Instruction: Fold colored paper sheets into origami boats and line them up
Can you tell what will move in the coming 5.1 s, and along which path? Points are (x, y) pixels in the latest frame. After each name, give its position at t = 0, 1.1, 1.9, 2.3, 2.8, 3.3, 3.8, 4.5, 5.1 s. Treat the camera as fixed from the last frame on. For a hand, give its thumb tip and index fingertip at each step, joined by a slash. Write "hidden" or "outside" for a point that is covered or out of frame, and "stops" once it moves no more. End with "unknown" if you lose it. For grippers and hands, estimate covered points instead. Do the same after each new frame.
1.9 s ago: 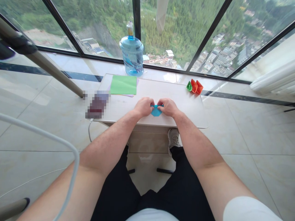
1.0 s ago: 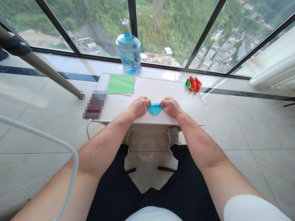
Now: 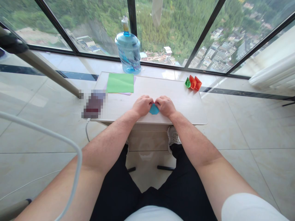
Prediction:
left hand: (152, 103)/(153, 104) (151, 107)/(152, 109) (147, 109)/(144, 110) (145, 108)/(141, 106) (156, 116)/(156, 105) (156, 117)/(149, 104) (157, 111)/(156, 99) (155, 110)/(157, 105) (156, 110)/(158, 106)
right hand: (156, 103)/(155, 105) (158, 106)/(157, 107) (165, 109)/(162, 108) (165, 109)/(165, 109) (159, 112)/(157, 108) (165, 111)/(163, 107) (162, 106)/(163, 105) (161, 106)/(160, 105) (160, 106)/(161, 107)

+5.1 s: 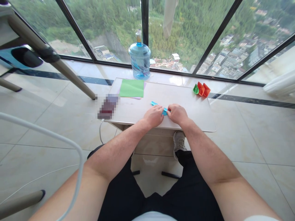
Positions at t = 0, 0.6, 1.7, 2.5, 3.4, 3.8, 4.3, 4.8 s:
left hand: (163, 115)/(165, 111) (161, 108)/(163, 107) (160, 101)/(154, 101) (156, 110)/(157, 110) (152, 108)/(154, 107) (155, 110)/(159, 108) (156, 110)/(159, 109) (152, 109)/(154, 110)
right hand: (168, 111)/(168, 112) (164, 104)/(165, 104) (167, 102)/(171, 105) (165, 111)/(165, 112) (170, 109)/(169, 109) (166, 110)/(165, 108) (163, 111)/(162, 109) (165, 109)/(165, 110)

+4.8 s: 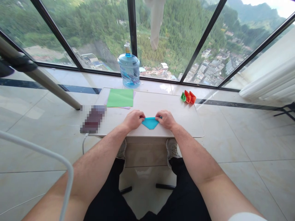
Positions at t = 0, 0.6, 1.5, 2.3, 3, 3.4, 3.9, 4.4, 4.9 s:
left hand: (143, 119)/(145, 119) (145, 120)/(147, 118) (146, 123)/(148, 123) (145, 124)/(152, 122) (153, 126)/(153, 121) (153, 127)/(153, 123) (152, 124)/(154, 121) (150, 123)/(151, 120) (148, 123)/(145, 121)
right hand: (156, 118)/(156, 119) (154, 120)/(153, 119) (154, 121)/(152, 123) (154, 121)/(152, 122) (155, 124)/(154, 120) (154, 123)/(155, 119) (153, 122)/(152, 116) stops

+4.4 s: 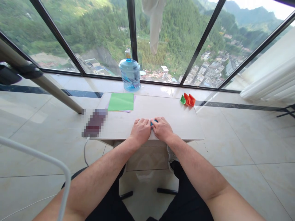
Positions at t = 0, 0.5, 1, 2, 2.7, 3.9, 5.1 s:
blue folded paper: (153, 123) (150, 124) (151, 123) (153, 121) (150, 111) (150, 116) (152, 119)
left hand: (151, 127)/(152, 123) (149, 127)/(146, 124) (153, 128)/(151, 120) (154, 129)/(149, 115) (156, 114)/(148, 116) (154, 114)/(151, 110) (158, 118)/(155, 114)
right hand: (152, 126)/(151, 121) (152, 125)/(151, 121) (153, 126)/(152, 121) (156, 122)/(157, 117) (151, 119)/(153, 120) (149, 117)/(152, 119) (153, 119)/(153, 117)

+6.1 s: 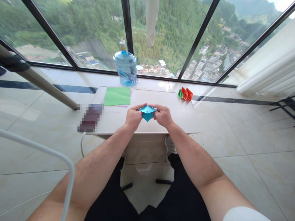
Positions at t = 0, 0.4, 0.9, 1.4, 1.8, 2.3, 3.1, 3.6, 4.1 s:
blue folded paper: (147, 113) (147, 110) (147, 108) (147, 108) (147, 108) (147, 108) (149, 105) (148, 112) (148, 113)
left hand: (147, 112)/(148, 104) (145, 110)/(146, 102) (144, 103)/(144, 104) (148, 108)/(145, 105) (149, 112)/(146, 106) (149, 113)/(147, 107) (149, 107)/(144, 107) (148, 109)/(145, 105) (146, 108)/(145, 104)

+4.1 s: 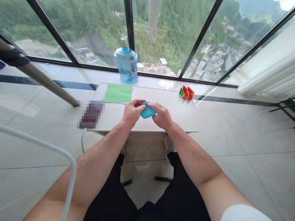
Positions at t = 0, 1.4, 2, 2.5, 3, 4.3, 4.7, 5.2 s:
blue folded paper: (148, 111) (148, 112) (150, 112) (150, 109) (148, 110) (151, 123) (151, 118) (147, 110)
left hand: (147, 106)/(146, 102) (150, 104)/(148, 104) (152, 106)/(147, 106) (147, 102)/(144, 104) (146, 102)/(142, 106) (155, 118)/(151, 113) (153, 114)/(152, 109) (148, 107)/(144, 107)
right hand: (155, 114)/(146, 105) (150, 105)/(151, 106) (153, 103)/(154, 106) (154, 102)/(156, 106) (153, 104)/(156, 108) (150, 116)/(154, 117) (150, 110)/(152, 111) (150, 110)/(153, 106)

